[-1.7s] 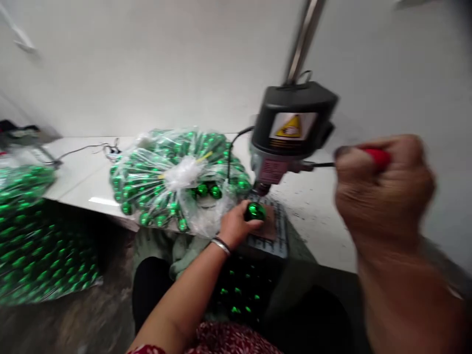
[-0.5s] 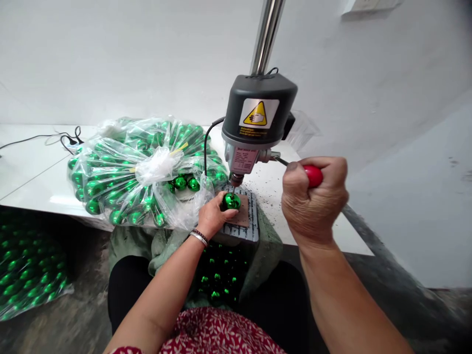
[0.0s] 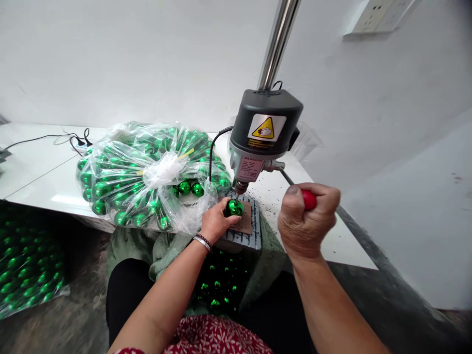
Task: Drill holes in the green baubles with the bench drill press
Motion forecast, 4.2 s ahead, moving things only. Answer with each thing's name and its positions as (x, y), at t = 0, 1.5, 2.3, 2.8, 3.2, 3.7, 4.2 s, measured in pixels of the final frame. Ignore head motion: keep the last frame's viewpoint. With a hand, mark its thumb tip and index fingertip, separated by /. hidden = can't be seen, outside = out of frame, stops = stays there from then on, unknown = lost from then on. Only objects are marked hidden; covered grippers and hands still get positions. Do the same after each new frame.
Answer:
drill press lever with red knob: (307, 200) (334, 137) (333, 137) (333, 136) (332, 135) (332, 147) (328, 166)
shiny green bauble: (197, 189) (196, 188) (219, 204) (223, 202) (231, 205) (234, 208) (234, 209)
left hand: (239, 219)/(233, 202) (200, 197)/(198, 184) (222, 201)/(217, 193) (229, 206)/(223, 195) (235, 213)/(231, 198) (238, 217)/(236, 201) (239, 218)/(236, 202)
right hand: (289, 193)/(294, 194) (311, 127)/(316, 138) (310, 126)/(320, 139) (310, 126)/(319, 138) (309, 125)/(320, 136) (307, 137)/(320, 148) (305, 155)/(314, 163)

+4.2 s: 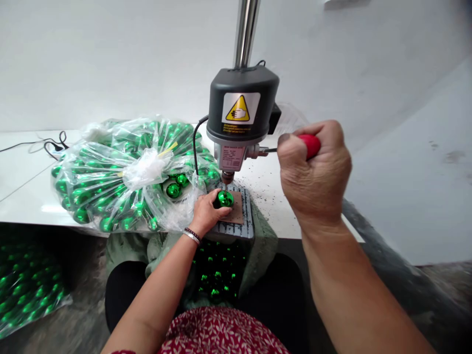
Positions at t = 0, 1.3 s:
drill press lever with red knob: (308, 146) (297, 181)
right hand: (284, 137)/(294, 144) (274, 175)/(283, 175)

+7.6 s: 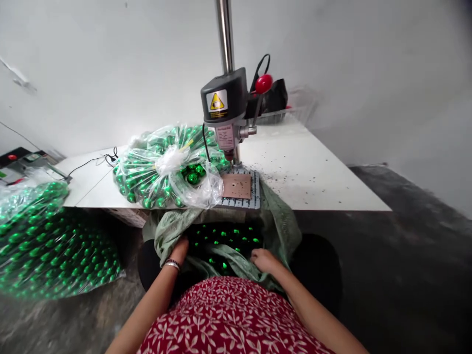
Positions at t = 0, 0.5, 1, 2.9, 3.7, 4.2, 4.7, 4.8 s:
shiny green bauble: (192, 178) (192, 178) (192, 178) (201, 172) (212, 181) (227, 183) (229, 179) (228, 178)
green woven sack: (223, 246) (226, 243) (223, 247) (222, 231) (218, 224) (220, 224) (223, 226) (223, 226)
left hand: (190, 238)/(190, 235) (188, 242)/(194, 236) (185, 253)/(189, 255) (202, 179)/(198, 176) (213, 177)/(213, 179) (230, 185)/(226, 176) (234, 180)/(231, 174) (233, 178)/(231, 174)
right hand: (245, 256)/(249, 253) (253, 257)/(258, 255) (253, 259)/(258, 256) (234, 245)/(229, 249) (227, 219)/(224, 214) (204, 230)/(200, 216) (223, 234)/(217, 229) (226, 233)/(220, 230)

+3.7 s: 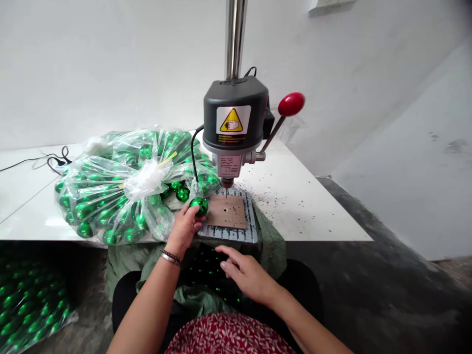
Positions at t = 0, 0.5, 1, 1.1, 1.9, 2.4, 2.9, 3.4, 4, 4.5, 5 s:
drill press lever with red knob: (291, 104) (291, 104) (291, 104) (291, 104) (291, 104) (291, 104) (291, 101) (294, 132) (290, 160) (291, 180) (285, 196)
shiny green bauble: (198, 206) (216, 207) (219, 203) (219, 202) (225, 205) stops
left hand: (201, 205)/(200, 205) (221, 214)/(214, 200) (225, 208)/(221, 198) (224, 206)/(221, 199) (230, 213)/(225, 195) (233, 215)/(228, 199) stops
right hand: (221, 262)/(213, 250) (190, 276)/(184, 251) (214, 278)/(205, 268) (217, 277)/(208, 269) (230, 279)/(222, 275) (285, 214)/(277, 212) (271, 84)/(276, 113) (284, 117)/(292, 135) (281, 150)/(287, 159) (280, 174)/(282, 175) (274, 184)/(278, 187)

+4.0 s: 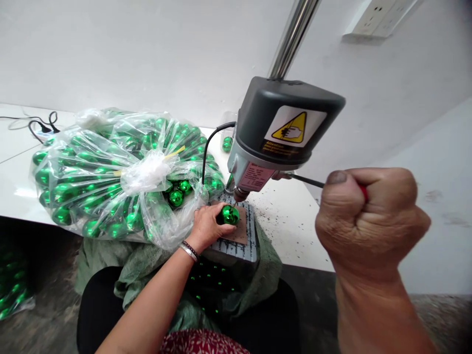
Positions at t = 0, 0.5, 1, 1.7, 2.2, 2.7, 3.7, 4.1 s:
drill press lever with red knob: (358, 193) (339, 212) (317, 225) (366, 138) (368, 138) (366, 135) (373, 148) (352, 198)
shiny green bauble: (229, 215) (229, 215) (229, 216) (195, 308) hidden hidden hidden hidden
shiny green bauble: (176, 199) (176, 199) (176, 199) (176, 199) (184, 194) (199, 201) (227, 215) (227, 216)
left hand: (233, 227)/(229, 207) (233, 227)/(229, 208) (234, 227)/(229, 209) (194, 222)/(198, 206) (185, 206)/(183, 191) unknown
right hand: (340, 176)/(337, 186) (319, 201)/(320, 202) (303, 209)/(304, 212) (345, 126)/(349, 142) (355, 121)/(336, 136) (355, 119)/(339, 134) (363, 128)/(347, 145) (336, 180)/(331, 187)

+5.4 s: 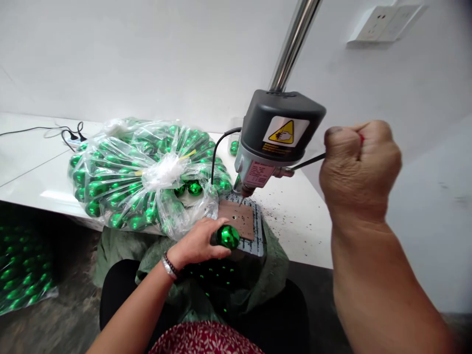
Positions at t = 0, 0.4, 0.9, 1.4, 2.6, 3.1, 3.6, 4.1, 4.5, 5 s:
drill press lever with red knob: (356, 142) (357, 143) (360, 141) (359, 141) (346, 188) (325, 210) (350, 144) (349, 135) stops
shiny green bauble: (228, 237) (192, 303) hidden hidden hidden hidden hidden hidden hidden hidden
shiny green bauble: (194, 188) (197, 188) (204, 198) (229, 208) (237, 213) (236, 213) (232, 212) (197, 276) hidden hidden
shiny green bauble: hidden hidden hidden hidden hidden hidden hidden hidden (177, 185) (202, 193)
left hand: (228, 247)/(230, 221) (193, 193)/(198, 183) (207, 205)/(206, 190) (232, 209)/(228, 202) (240, 221)/(234, 204) (239, 222)/(234, 204) (241, 221)/(233, 208) (204, 235)/(208, 216) (180, 209)/(180, 203) (205, 195)/(204, 181)
right hand: (336, 127)/(337, 142) (335, 131)/(335, 142) (347, 125)/(334, 143) (338, 125)/(344, 142) (329, 176)/(327, 181) (311, 196)/(311, 198) (325, 144)/(330, 151) (328, 128)/(323, 136) (326, 128)/(329, 138) (326, 124)/(331, 135)

